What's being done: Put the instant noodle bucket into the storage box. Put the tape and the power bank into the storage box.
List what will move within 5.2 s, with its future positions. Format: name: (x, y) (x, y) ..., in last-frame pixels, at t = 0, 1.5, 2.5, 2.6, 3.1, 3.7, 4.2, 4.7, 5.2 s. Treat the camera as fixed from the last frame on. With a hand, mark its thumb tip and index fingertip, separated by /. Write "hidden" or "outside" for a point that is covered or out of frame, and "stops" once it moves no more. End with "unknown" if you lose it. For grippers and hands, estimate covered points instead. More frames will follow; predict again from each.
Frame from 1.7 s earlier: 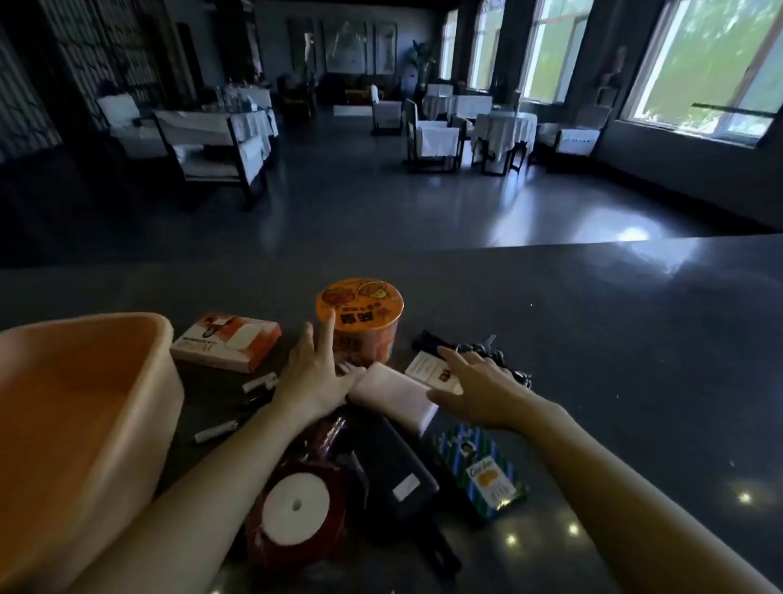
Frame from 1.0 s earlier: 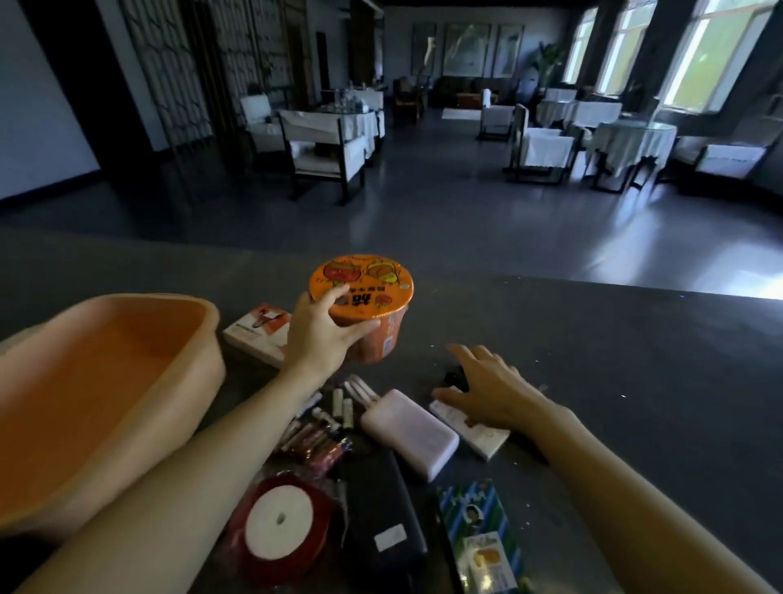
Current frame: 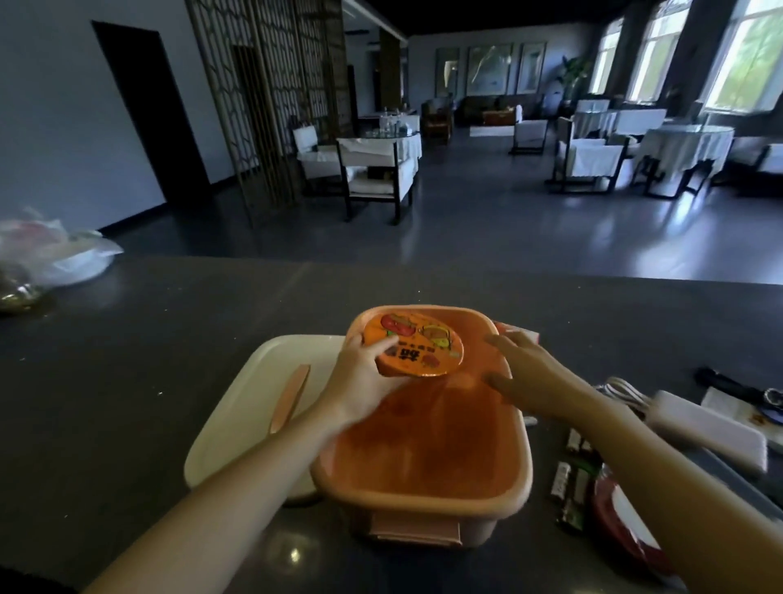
red tape roll with white center: (634, 521) (634, 521) (623, 424) (607, 415) (518, 402) (419, 420) (399, 444) stops
black power bank: (737, 509) (737, 509) (707, 498) (713, 497) (677, 382) (491, 339) (476, 347) (473, 356) (477, 353)
left hand: (424, 377)/(398, 333) (664, 455)/(630, 359) (671, 490)/(599, 371) (653, 481)/(584, 364) (563, 461)/(495, 346) (433, 466)/(427, 382) (412, 407)/(409, 357) (415, 390)/(409, 322) (443, 429)/(453, 396)
right hand: (480, 370)/(480, 324) (697, 445)/(704, 392) (713, 542)/(706, 444) (723, 538)/(714, 440) (678, 431)/(679, 328) (481, 371)/(502, 284) (466, 374)/(486, 297) (461, 379)/(486, 314) (466, 376)/(492, 316)

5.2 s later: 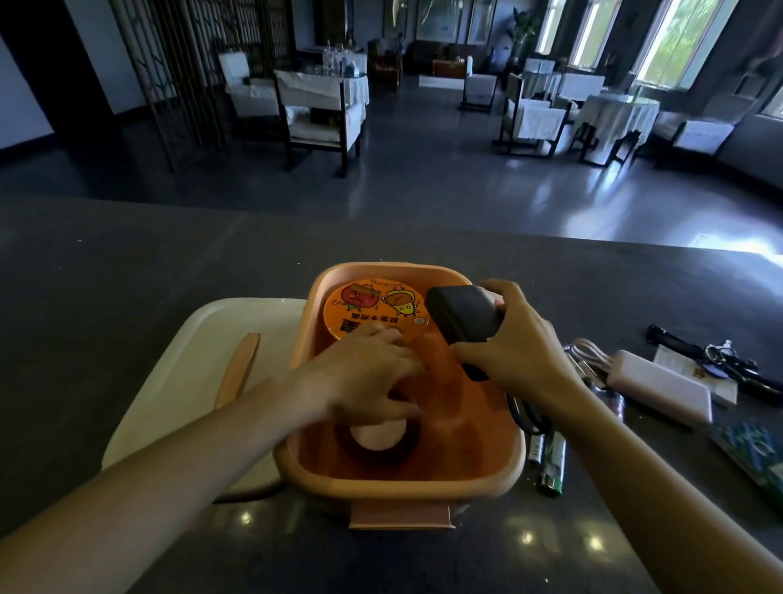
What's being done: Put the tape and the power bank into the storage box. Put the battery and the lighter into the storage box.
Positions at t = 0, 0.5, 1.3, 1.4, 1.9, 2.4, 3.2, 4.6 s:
red tape roll with white center: (378, 432) (396, 428) (354, 436) stops
black power bank: (465, 321) (481, 320) (445, 358) (440, 355) (418, 379) (429, 401) (419, 408) (419, 408)
pale pink power bank: (661, 388) (661, 388) (661, 388) (661, 388) (661, 388) (661, 388) (652, 384) (622, 329)
pack of large red batteries: (597, 405) (597, 405) (597, 405) (597, 405) (597, 405) (597, 405) (597, 405) (556, 326)
left hand: (426, 406)/(434, 367) (422, 467)/(416, 398) (381, 352)/(368, 291) (378, 348)/(358, 287) (377, 353)/(361, 292) (373, 327)/(357, 285) (579, 365)/(555, 306) (573, 356)/(578, 292)
right hand: (452, 346)/(479, 279) (463, 339)/(501, 275) (421, 386)/(453, 324) (418, 380)/(449, 329) (400, 395)/(436, 349) (397, 465)/(390, 395) (645, 363)/(658, 320) (635, 358)/(651, 324)

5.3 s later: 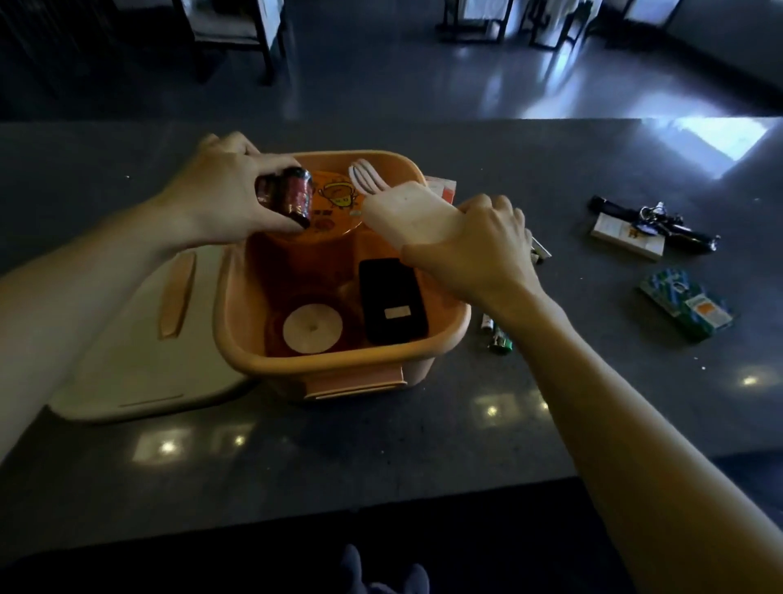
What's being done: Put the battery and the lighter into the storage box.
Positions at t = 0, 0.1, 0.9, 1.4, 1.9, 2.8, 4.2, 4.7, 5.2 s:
pale pink power bank: (414, 218) (401, 225) (390, 285) (385, 305) stops
pack of large red batteries: (285, 195) (278, 196) (311, 213) (328, 267) (309, 320) stops
left hand: (299, 227)/(299, 159) (291, 227)/(291, 159) (308, 247)/(320, 174) (326, 306)/(337, 241) (288, 216)/(289, 182) (301, 210)/(304, 171) (531, 288)/(513, 253) (521, 281)/(498, 253) (518, 295)/(499, 254)
right hand: (396, 240)/(466, 194) (379, 247)/(458, 203) (366, 300)/(441, 261) (316, 267)/(320, 267) (336, 295)/(356, 270) (415, 294)/(429, 213) (549, 265)/(542, 228) (529, 275)/(510, 244) (526, 282)/(502, 245)

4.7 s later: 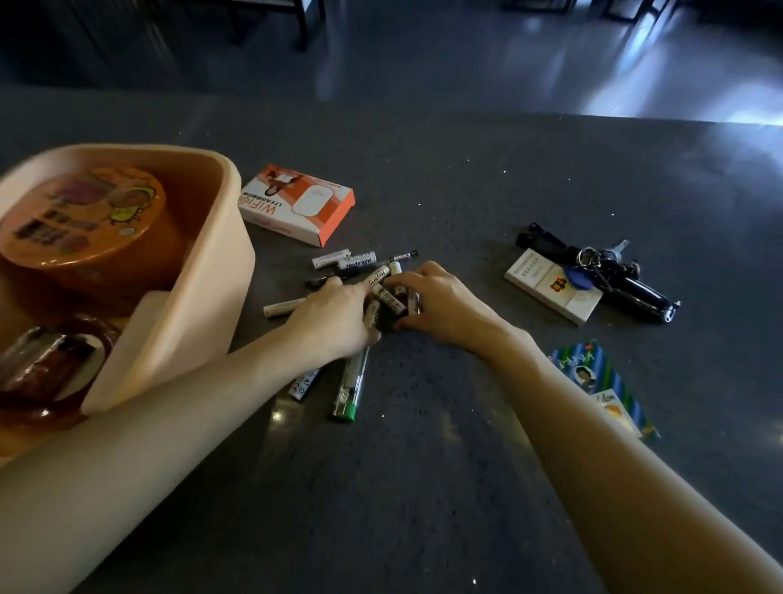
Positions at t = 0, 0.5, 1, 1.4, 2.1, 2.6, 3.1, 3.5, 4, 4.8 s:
bunch of small white batteries: (371, 315) (364, 325) (367, 325) (224, 225) outside outside hidden hidden hidden hidden
bunch of small white batteries: (399, 300) (392, 309) (400, 316) (322, 227) (34, 372) outside hidden hidden hidden hidden
black pen: (367, 267) (367, 267) (367, 267) (367, 267) (367, 267) (367, 267) (367, 267) (367, 267) (376, 256) (390, 238)
left hand: (382, 331)/(370, 288) (369, 349)/(371, 289) (384, 350)/(376, 301) (240, 265)/(244, 183) outside/(27, 271) outside/(26, 332) (31, 332)/(77, 268) (307, 287)/(317, 222) (368, 301)/(375, 250) (395, 300)/(392, 264)
right hand: (392, 324)/(383, 279) (382, 335)/(366, 281) (386, 337)/(385, 290) (298, 260)/(316, 192) (24, 403)/(68, 337) (60, 337)/(63, 290) (193, 282)/(209, 240) (393, 292)/(404, 261) (385, 301)/(387, 257) (408, 235)/(394, 216)

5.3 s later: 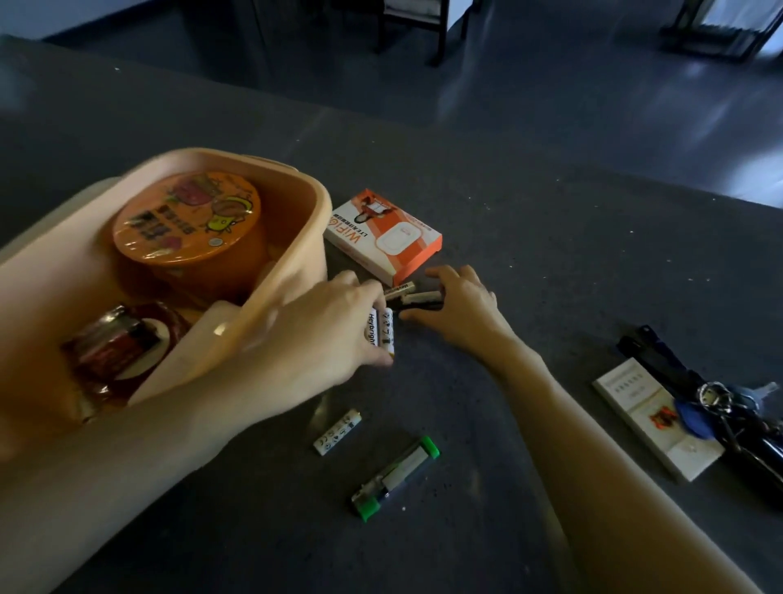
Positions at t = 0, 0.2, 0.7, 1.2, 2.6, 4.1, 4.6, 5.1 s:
pair of small white batteries: (379, 329) (363, 326) (350, 324) (360, 326) hidden hidden hidden hidden
small white battery: (338, 431) (338, 431) (338, 431) (338, 431) hidden (303, 416) (309, 409) outside
small white battery: hidden hidden hidden hidden hidden (339, 352) (346, 379) (65, 333)
black pen: (447, 311) (440, 314) (422, 319) stops
left hand: (399, 350)/(390, 297) (384, 349)/(374, 296) (372, 349)/(362, 293) (380, 352)/(374, 295) (36, 390)/(116, 341) (312, 405)/(306, 340) (321, 415)/(313, 344) (46, 380)/(19, 248)
right hand: (402, 311)/(424, 269) (375, 309)/(412, 267) (383, 290)/(415, 276) (405, 301)/(426, 264) (33, 382)/(74, 330) (329, 348)/(330, 327) (339, 405)/(339, 354) (80, 374)/(113, 293)

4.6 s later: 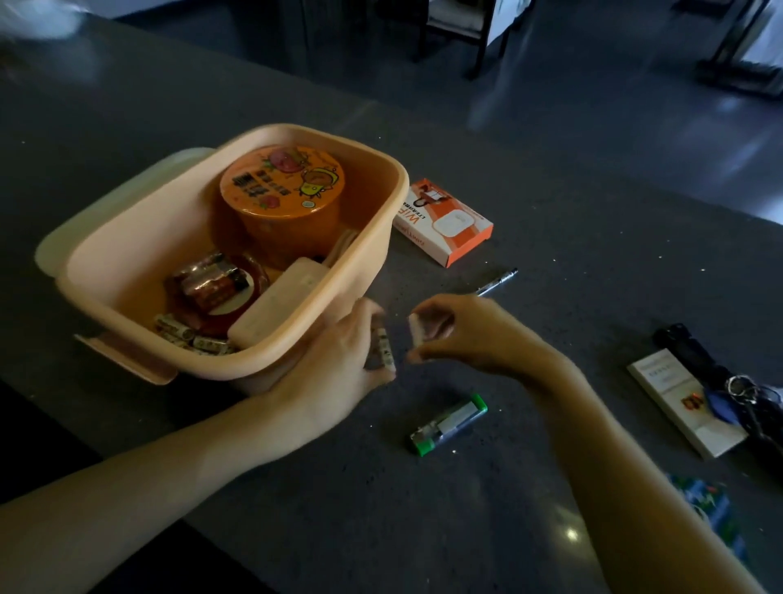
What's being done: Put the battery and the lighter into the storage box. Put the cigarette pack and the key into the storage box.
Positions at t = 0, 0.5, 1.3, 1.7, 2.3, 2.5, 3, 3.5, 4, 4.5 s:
small white battery: (385, 350) (211, 243) hidden hidden hidden hidden hidden hidden hidden hidden
small white battery: (416, 331) (256, 244) hidden hidden hidden hidden hidden hidden hidden hidden
green lighter: (448, 425) (448, 425) (448, 425) (448, 425) (466, 445) (511, 403) (511, 366) (511, 366) (506, 365) (497, 334)
black pen: (492, 285) (492, 285) (492, 285) (492, 285) (492, 285) (492, 285) (493, 292) (512, 317) (506, 331) (493, 305)
white cigarette pack: (686, 403) (686, 403) (686, 403) (686, 403) (685, 398) (673, 390) (649, 376) (596, 415) (588, 408) (573, 375)
left hand: (388, 362)/(388, 299) (209, 284)/(206, 175) (203, 276)/(233, 219) (379, 420)/(454, 328) (456, 469)/(522, 416) (518, 439)/(558, 362) (487, 318)/(489, 271) (518, 413)/(545, 308) (503, 408)/(529, 321) (491, 379)/(521, 289)
right hand: (405, 355)/(404, 314) (231, 284)/(252, 226) (226, 261)/(249, 233) (475, 349)/(507, 318) (691, 434)/(704, 398) (671, 416)/(688, 378) (630, 378)/(655, 334) (561, 414)/(583, 328) (574, 460)/(573, 349) (555, 398)/(591, 315)

